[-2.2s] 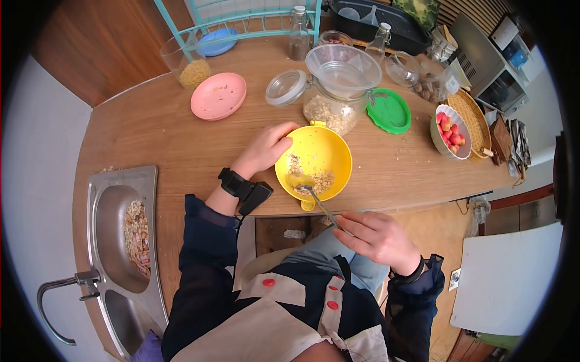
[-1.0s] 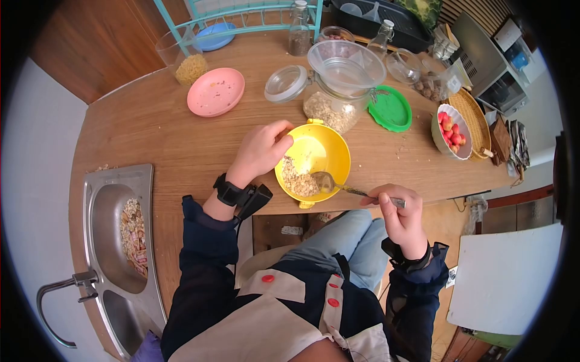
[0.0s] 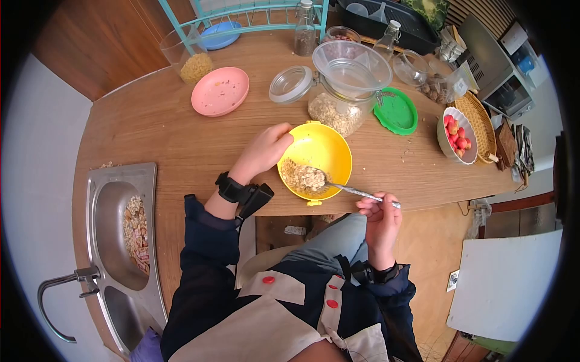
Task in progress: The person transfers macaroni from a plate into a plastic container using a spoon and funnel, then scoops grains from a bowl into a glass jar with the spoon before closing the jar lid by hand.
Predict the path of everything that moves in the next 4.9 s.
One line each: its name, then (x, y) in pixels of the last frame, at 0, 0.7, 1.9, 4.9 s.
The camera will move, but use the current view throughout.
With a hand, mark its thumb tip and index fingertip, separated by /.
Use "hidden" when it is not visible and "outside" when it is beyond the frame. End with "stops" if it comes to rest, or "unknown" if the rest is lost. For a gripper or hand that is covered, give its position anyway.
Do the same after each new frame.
long metal spoon: (349, 189) (357, 183) (407, 79) (417, 77)
large clear plastic funnel: (351, 70) (351, 70) (351, 70) (356, 58)
left hand: (291, 136)/(292, 138) (294, 138)/(297, 139) (300, 141)/(297, 138) (347, 83)/(339, 75)
right hand: (391, 198)/(378, 195) (402, 193)/(389, 190) (450, 102)/(434, 92) (459, 110)/(442, 94)

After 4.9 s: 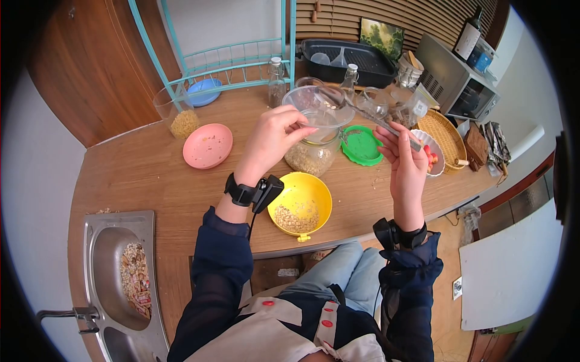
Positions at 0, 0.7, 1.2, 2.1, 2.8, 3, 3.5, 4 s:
long metal spoon: (367, 114) (347, 218) (303, 233) (314, 237) (324, 226) (327, 225) (333, 224) (324, 237)
left hand: (311, 131)/(304, 125) (271, 145)/(264, 129) (276, 188)/(277, 188) (276, 181)/(282, 175) stops
right hand: (406, 132)/(391, 123) (363, 256)/(364, 245) (329, 260)/(323, 251) (349, 266)/(336, 258) (350, 254)/(343, 246) (348, 252)/(344, 243) (354, 227)/(350, 228) (352, 243)/(345, 245)

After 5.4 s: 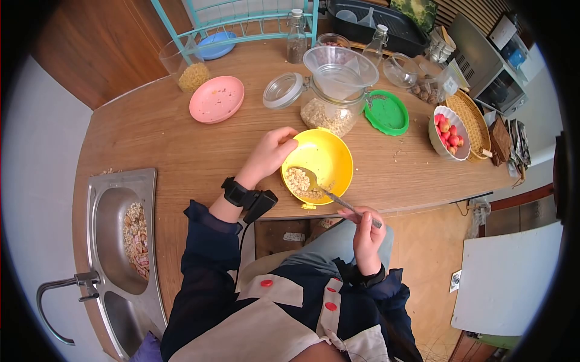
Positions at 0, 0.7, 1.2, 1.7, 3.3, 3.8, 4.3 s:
long metal spoon: (333, 197) (332, 193) (357, 189) (371, 166) hidden hidden hidden
right hand: (366, 214)/(354, 210) (370, 208)/(359, 206) (398, 208)/(387, 202) (425, 175)/(410, 172) unknown

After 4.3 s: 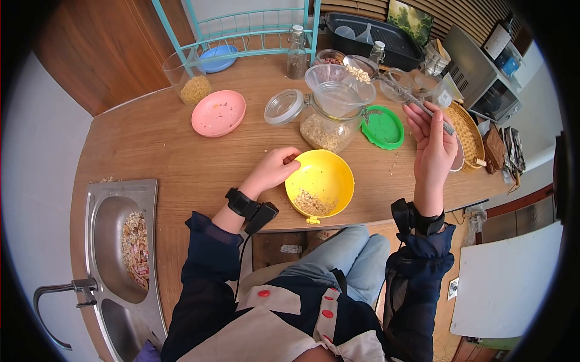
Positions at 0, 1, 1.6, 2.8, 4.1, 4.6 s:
yellow plastic bowl: (320, 184) (320, 184) (313, 178) (168, 144) stops
long metal spoon: hidden (391, 146) (332, 189) (173, 127) stops
large clear plastic funnel: (340, 90) (340, 90) (340, 90) (340, 90) (349, 83) (356, 80)
left hand: (299, 163)/(302, 160) (298, 163)/(301, 160) (294, 160)/(294, 160) (150, 142)/(135, 132) (357, 106)/(343, 102) (362, 108)/(347, 103)

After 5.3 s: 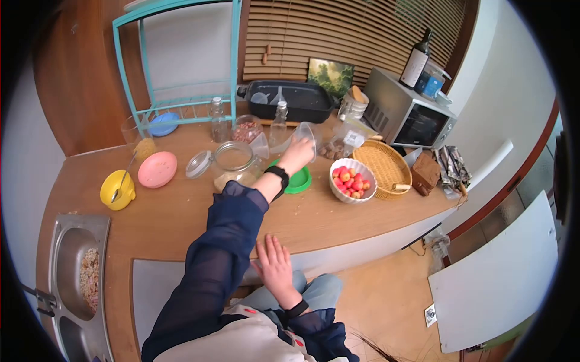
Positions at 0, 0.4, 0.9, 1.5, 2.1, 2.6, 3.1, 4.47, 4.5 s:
large clear plastic funnel: (299, 142) (304, 147) (311, 154) stops
glass jar with hinged clip lid: (235, 168) (235, 168) (235, 168) (228, 175) (206, 211) (211, 213) (214, 213) (211, 205) (211, 205)
left hand: (306, 156)/(306, 157) (305, 166)/(308, 158) (253, 191)/(255, 194) (191, 164)/(198, 160) (189, 195)/(183, 167) (211, 220)/(208, 188) (208, 213)/(208, 189) (229, 217)/(228, 195) (229, 217)/(227, 196)
right hand: (254, 262)/(260, 242) (253, 263)/(258, 242) (259, 256)/(269, 234) (232, 179)/(241, 165) (210, 218)/(226, 188) (214, 223)/(238, 192) (218, 224)/(231, 198) (245, 215)/(251, 195) (243, 214)/(250, 193)

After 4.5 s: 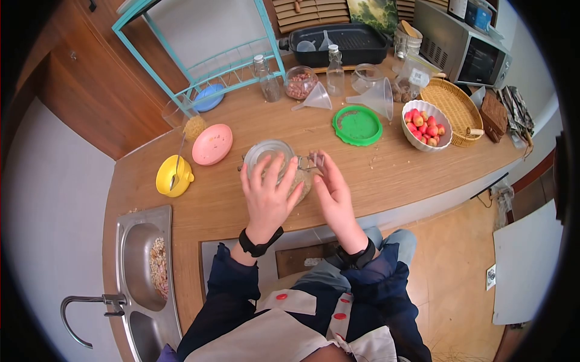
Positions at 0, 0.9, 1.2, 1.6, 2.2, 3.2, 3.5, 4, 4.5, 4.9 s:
glass jar with hinged clip lid: (276, 174) (271, 171) (269, 170) (268, 169) (267, 169) (269, 167) (270, 166) (266, 159) (243, 128) (236, 113)
left hand: (299, 184)/(294, 160) (300, 181)/(293, 155) (294, 178)/(290, 158) (290, 176)/(284, 164) (288, 173)/(285, 165) (290, 171)/(291, 157) (287, 171)/(290, 157) (294, 162)/(272, 144) (267, 125)/(249, 106) (256, 110)/(243, 86)
right hand: (315, 179)/(319, 153) (305, 178)/(305, 149) (301, 183)/(308, 149) (298, 181)/(302, 149) (296, 153)/(295, 147) (317, 160)/(303, 154) (312, 167)/(299, 157) (307, 175)/(313, 158) (331, 198)/(335, 186) (331, 199)/(333, 186)

